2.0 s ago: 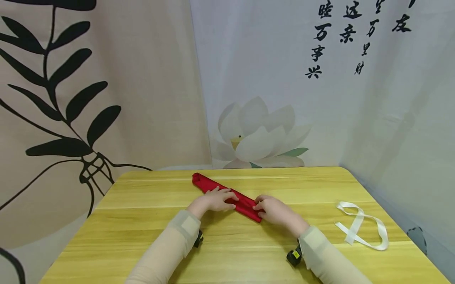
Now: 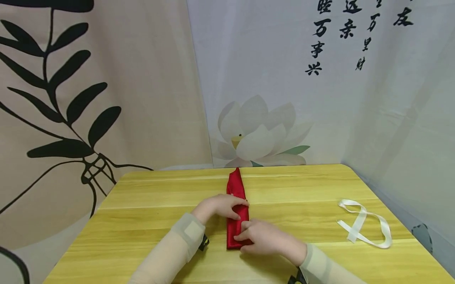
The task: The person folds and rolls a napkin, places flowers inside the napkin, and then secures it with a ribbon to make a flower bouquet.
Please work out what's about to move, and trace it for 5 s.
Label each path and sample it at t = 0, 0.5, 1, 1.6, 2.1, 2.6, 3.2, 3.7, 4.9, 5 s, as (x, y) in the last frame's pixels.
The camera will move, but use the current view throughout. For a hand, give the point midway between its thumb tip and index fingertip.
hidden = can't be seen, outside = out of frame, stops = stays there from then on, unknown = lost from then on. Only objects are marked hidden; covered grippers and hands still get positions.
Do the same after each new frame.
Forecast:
white ribbon: (370, 214) (370, 214) (370, 214) (370, 214) (370, 214) (370, 214) (366, 225) (367, 224) (340, 225) (340, 227)
left hand: (240, 211) (241, 195) unknown
right hand: (233, 245) (234, 245) (234, 245) (237, 245) (263, 218) (322, 198) (349, 208) (343, 211) (305, 212) (306, 212)

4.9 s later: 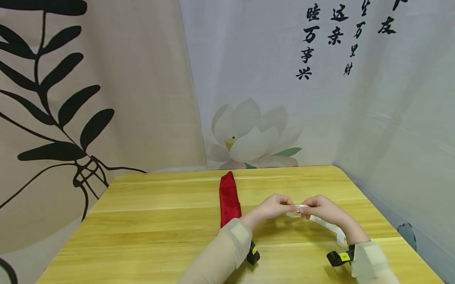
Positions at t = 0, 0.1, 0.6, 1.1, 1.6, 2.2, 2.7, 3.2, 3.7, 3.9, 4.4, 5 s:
white ribbon: (315, 219) (315, 220) (292, 211) (293, 201) (275, 195) (262, 199) (245, 199) (235, 198) (235, 203) (236, 205) stops
left hand: (292, 209) (290, 209) (277, 207) (260, 199) (242, 197) (221, 199) (202, 199) (187, 201) (179, 204) (179, 206) (171, 210) (171, 211)
right hand: (296, 212) (297, 212) (295, 207) (299, 200) (301, 199) (300, 198) (292, 194) (292, 196) (291, 198) stops

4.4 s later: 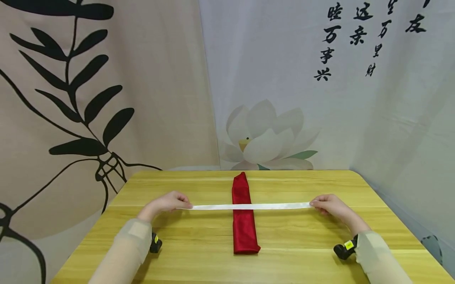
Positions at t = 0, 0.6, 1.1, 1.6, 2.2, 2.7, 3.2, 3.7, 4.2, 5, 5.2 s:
white ribbon: (251, 207) (249, 206) (247, 204) (245, 202) (246, 195) (245, 189) (245, 184) (244, 180) (245, 177) stops
left hand: (185, 208) (185, 209) (178, 208) (179, 205) (182, 196) (184, 191) (187, 187) (188, 183) stops
right hand: (306, 205) (305, 204) (303, 203) (302, 201) (302, 194) (298, 189) (296, 182) (294, 180) (294, 178) (290, 179) (290, 176)

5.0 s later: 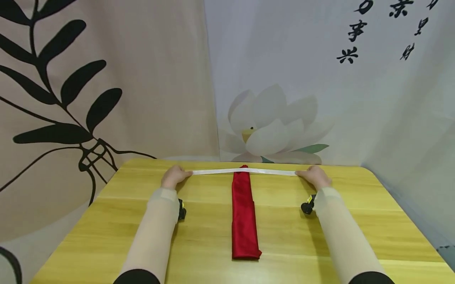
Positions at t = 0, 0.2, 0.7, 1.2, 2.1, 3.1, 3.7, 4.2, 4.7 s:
left hand: (183, 175) (184, 175) (186, 171) (188, 168) stops
right hand: (297, 176) (297, 172) (297, 171) (298, 168) stops

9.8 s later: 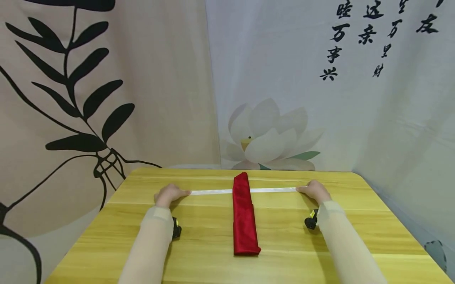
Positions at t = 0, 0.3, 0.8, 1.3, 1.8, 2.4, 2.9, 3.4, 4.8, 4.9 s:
white ribbon: (252, 191) (253, 193) (253, 196) (254, 199) (253, 202) stops
left hand: (181, 193) (181, 196) (179, 198) (178, 200) (177, 202) (178, 202) (171, 203) (170, 201) (202, 189) (206, 190)
right hand: (297, 192) (299, 192) (299, 195) (301, 201) (302, 202) (303, 203) (304, 201) (305, 198) (270, 185) (269, 186)

